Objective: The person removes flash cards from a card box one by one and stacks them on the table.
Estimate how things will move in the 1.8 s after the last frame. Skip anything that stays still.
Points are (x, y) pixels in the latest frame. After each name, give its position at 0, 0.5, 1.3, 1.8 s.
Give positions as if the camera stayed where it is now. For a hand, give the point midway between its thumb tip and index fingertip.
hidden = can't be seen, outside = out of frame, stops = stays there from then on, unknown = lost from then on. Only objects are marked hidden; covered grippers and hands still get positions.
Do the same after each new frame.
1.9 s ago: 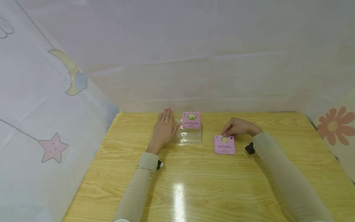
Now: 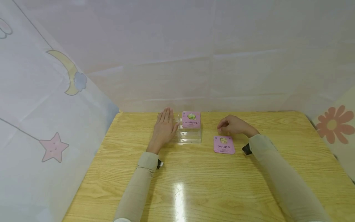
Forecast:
right hand: (223, 130) (220, 127) (216, 120) unknown

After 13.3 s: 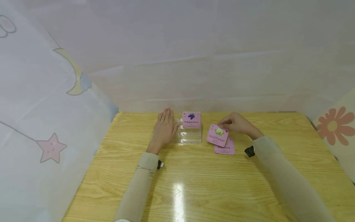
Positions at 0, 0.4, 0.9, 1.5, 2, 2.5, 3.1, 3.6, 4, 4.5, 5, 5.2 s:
pink cauliflower flash card: (218, 136) (221, 140) (224, 142) (224, 144) (224, 144) (227, 144) (225, 144) stops
right hand: (224, 127) (226, 131) (228, 133) (228, 135) (227, 136) (228, 135) (226, 136) (226, 135) (225, 132) (223, 128) (220, 123) (219, 121)

